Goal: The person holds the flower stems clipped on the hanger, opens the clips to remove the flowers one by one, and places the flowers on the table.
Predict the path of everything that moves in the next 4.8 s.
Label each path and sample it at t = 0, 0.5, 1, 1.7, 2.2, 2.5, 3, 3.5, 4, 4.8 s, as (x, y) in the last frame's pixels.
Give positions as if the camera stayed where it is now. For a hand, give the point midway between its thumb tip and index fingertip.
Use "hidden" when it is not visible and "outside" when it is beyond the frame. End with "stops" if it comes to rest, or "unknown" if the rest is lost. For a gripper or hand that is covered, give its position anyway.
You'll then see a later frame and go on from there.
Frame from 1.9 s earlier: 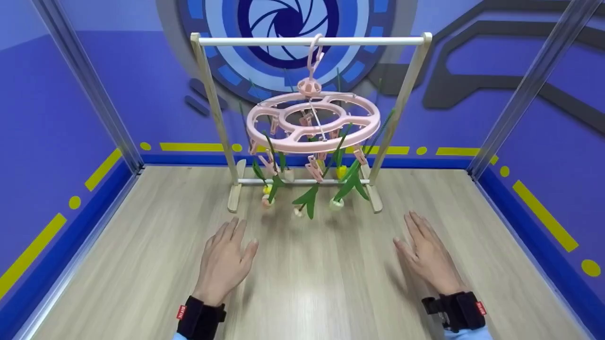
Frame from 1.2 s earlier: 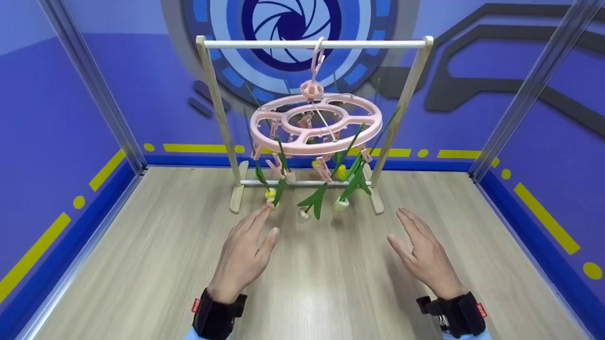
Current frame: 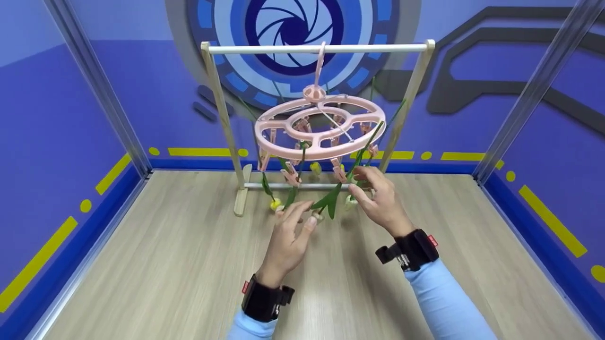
white tulip: (333, 196) (333, 196) (333, 192) (323, 193) (315, 191) (311, 191) (302, 190) stops
left hand: (318, 213) (324, 210) (328, 211) (329, 209) (326, 209) (322, 208) (315, 204) (310, 203) stops
right hand: (354, 181) (346, 178) (342, 182) (331, 180) (326, 182) (331, 171) (325, 172) (325, 175) (327, 176) (328, 180)

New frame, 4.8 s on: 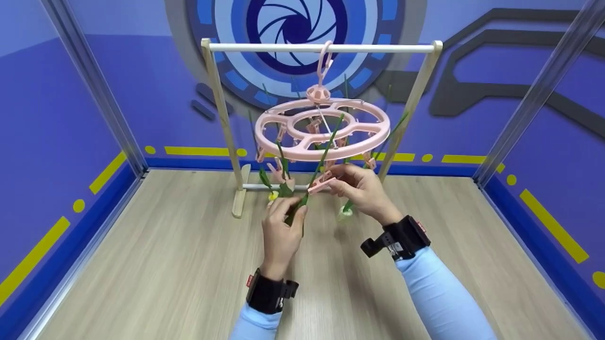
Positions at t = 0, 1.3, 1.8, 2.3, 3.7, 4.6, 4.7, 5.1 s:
white tulip: (304, 197) (304, 197) (303, 197) (302, 198) (292, 208) (284, 206) (283, 205) (276, 205)
left hand: (308, 206) (307, 207) (306, 207) (305, 208) (293, 221) (285, 220) (283, 219) (278, 218)
right hand: (331, 183) (333, 183) (332, 182) (332, 183) (336, 187) (348, 220) (348, 222) (347, 226)

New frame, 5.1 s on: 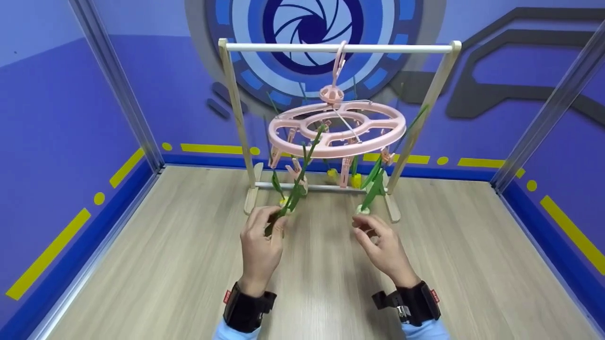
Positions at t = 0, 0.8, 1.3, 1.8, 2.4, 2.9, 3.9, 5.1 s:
white tulip: (287, 203) (267, 205) (256, 206) (237, 216) (225, 221) (218, 227) (210, 236) (213, 238)
left hand: (289, 217) (272, 214) (260, 215) (241, 223) (228, 229) (221, 234) (212, 243) (213, 248)
right hand: (357, 227) (354, 228) (353, 230) (347, 233) (328, 241) (311, 248) (302, 253) (305, 251)

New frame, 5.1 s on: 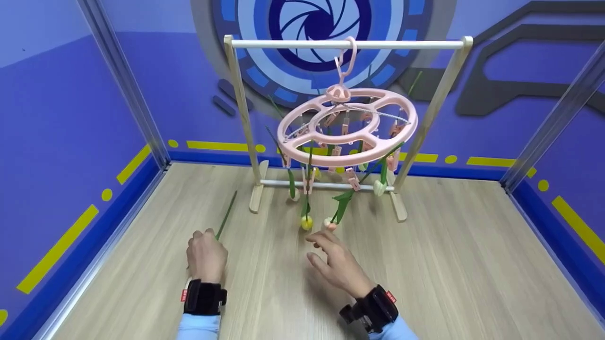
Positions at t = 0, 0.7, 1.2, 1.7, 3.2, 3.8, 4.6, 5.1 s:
white tulip: (218, 236) (203, 254) stops
pale pink tulip: (344, 200) (344, 200) (344, 200) (344, 200) (356, 201) (340, 202) (326, 202) (322, 204)
left hand: (218, 245) (241, 227) (275, 220) (316, 220) (336, 219) (330, 212) stops
right hand: (310, 250) (320, 241) (339, 227) (365, 211) (369, 189) (350, 184) (327, 187) (326, 184)

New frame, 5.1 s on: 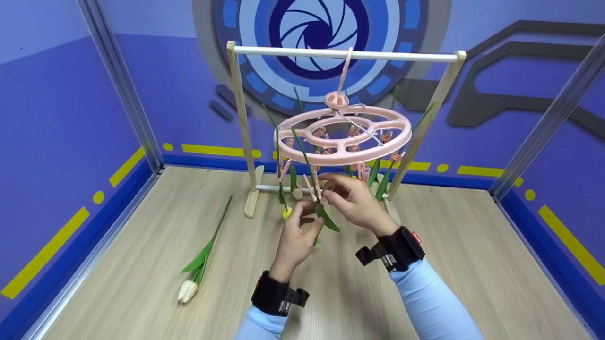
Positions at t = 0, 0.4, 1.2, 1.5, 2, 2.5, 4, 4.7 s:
right hand: (323, 189) (328, 184) (339, 187) (338, 189) (340, 191) (342, 192) stops

